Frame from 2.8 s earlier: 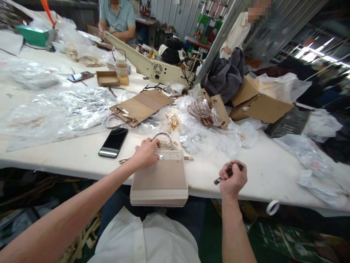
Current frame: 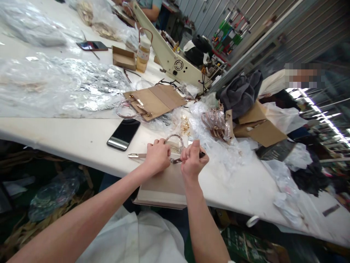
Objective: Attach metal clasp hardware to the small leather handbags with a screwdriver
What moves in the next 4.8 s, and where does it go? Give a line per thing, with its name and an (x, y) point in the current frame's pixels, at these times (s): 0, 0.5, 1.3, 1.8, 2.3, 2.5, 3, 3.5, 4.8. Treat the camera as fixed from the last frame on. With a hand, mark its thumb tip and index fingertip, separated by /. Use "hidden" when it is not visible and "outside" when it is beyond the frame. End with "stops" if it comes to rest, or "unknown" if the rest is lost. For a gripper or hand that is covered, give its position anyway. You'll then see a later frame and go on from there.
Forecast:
beige leather handbag: (164, 182) (165, 180) (163, 182) (164, 181) (162, 181) (162, 182) (164, 181) (162, 181) (171, 180)
dark screwdriver tool: (189, 158) (186, 147) (191, 160) (180, 150) (184, 160) (180, 160) (180, 147) (180, 159) (223, 180)
left hand: (167, 157)/(169, 157) (165, 156)/(168, 156) (167, 157)/(167, 156) (167, 156)/(167, 156) (166, 157)/(167, 156) (166, 156)/(167, 156) (165, 156)/(167, 156) (163, 156)/(166, 155) (158, 154)/(155, 152)
right hand: (197, 140)/(190, 157) (195, 123)/(193, 141) (200, 142)/(192, 158) (182, 123)/(183, 139) (195, 139)/(189, 156) (187, 141)/(182, 157) (188, 119)/(187, 137) (184, 144)/(180, 158) (214, 156)/(213, 170)

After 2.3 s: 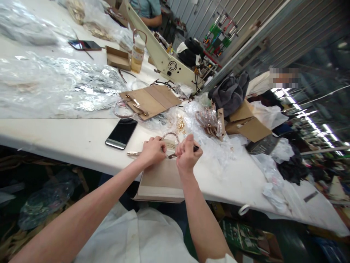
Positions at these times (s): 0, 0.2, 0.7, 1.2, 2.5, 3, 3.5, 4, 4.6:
beige leather handbag: (162, 177) (161, 177) (164, 177) (162, 177) (170, 175) (170, 174) (172, 173) (170, 173) (168, 176)
dark screwdriver tool: (184, 153) (181, 154) (179, 144) (179, 156) (211, 173) (199, 168) (202, 174) stops
left hand: (164, 154)/(166, 153) (165, 153)/(166, 153) (164, 153)/(166, 153) (162, 153)/(165, 152) (157, 151)/(154, 149) (157, 149)/(154, 148) (157, 149)/(154, 148) (153, 150)/(153, 148) (151, 151)/(152, 148)
right hand: (192, 135)/(187, 152) (185, 137)/(180, 153) (185, 118)/(184, 134) (182, 140)/(178, 154) (209, 151)/(209, 164) (202, 156)/(202, 157) (212, 139)/(208, 138) (168, 122)/(165, 124) (166, 119)/(164, 120)

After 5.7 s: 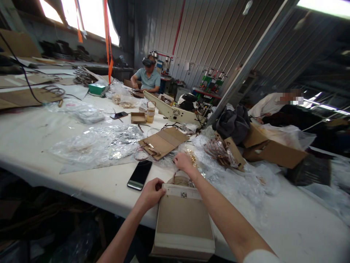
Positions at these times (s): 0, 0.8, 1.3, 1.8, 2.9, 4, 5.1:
small silver clasp plate: hidden (183, 194) hidden hidden (169, 191) stops
right hand: (175, 159)/(175, 161) (183, 189)/(184, 195) (168, 197)/(169, 194) (170, 194)/(168, 195) (171, 190)/(170, 191) (170, 195)/(169, 191) (181, 201)/(175, 203)

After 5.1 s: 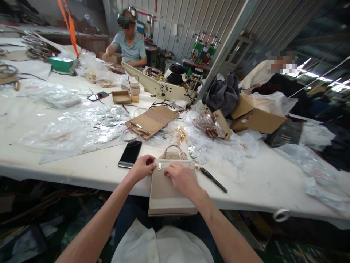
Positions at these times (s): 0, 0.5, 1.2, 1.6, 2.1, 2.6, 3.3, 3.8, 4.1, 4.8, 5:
dark screwdriver tool: (213, 180) (213, 180) (213, 180) (213, 180) (213, 180) (213, 180) (214, 177) (224, 177) (226, 177) (200, 164) (200, 164)
small silver clasp plate: hidden (198, 160) (192, 162) (191, 164) (191, 163) (192, 166) (191, 167) (190, 166) (189, 166) hidden hidden
left hand: (157, 165)/(157, 162) (158, 163)/(156, 158) (187, 170)/(193, 160) (187, 170)/(193, 161) (186, 171)/(191, 161) (186, 171)/(191, 162) (186, 171)/(190, 161) (186, 164)/(189, 160) (185, 165)/(188, 161) (187, 164)/(188, 161) (188, 164)/(187, 162)
right hand: (170, 172)/(165, 175) (197, 161)/(195, 156) (194, 169)/(192, 166) (194, 168)/(192, 166) (195, 167)/(190, 165) (193, 165)/(190, 164) (205, 168)/(205, 167) (228, 168)/(231, 169) (232, 159)/(232, 171) (200, 149)/(199, 164) (199, 150)/(199, 164)

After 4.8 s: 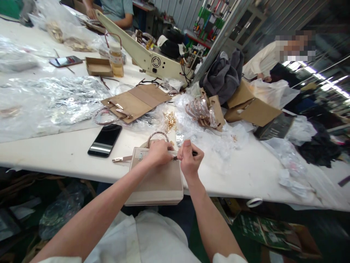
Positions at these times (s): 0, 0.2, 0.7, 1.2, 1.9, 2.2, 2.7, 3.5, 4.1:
dark screwdriver tool: (186, 156) (185, 155) (191, 152) (183, 148) (182, 158) (185, 145) (183, 157) (181, 155) (147, 154)
left hand: (172, 155)/(173, 152) (172, 155)/(173, 152) (170, 155)/(173, 153) (170, 155)/(172, 152) (170, 155)/(172, 152) (169, 156)/(172, 153) (169, 155)/(172, 153) (146, 149)/(151, 146) (134, 156)/(138, 151)
right hand: (187, 141)/(184, 157) (185, 141)/(183, 158) (197, 132)/(194, 151) (182, 122)/(185, 139) (180, 142)/(180, 158) (189, 122)/(190, 141) (187, 140)/(184, 157) (182, 138)/(181, 154) (149, 135)/(150, 154)

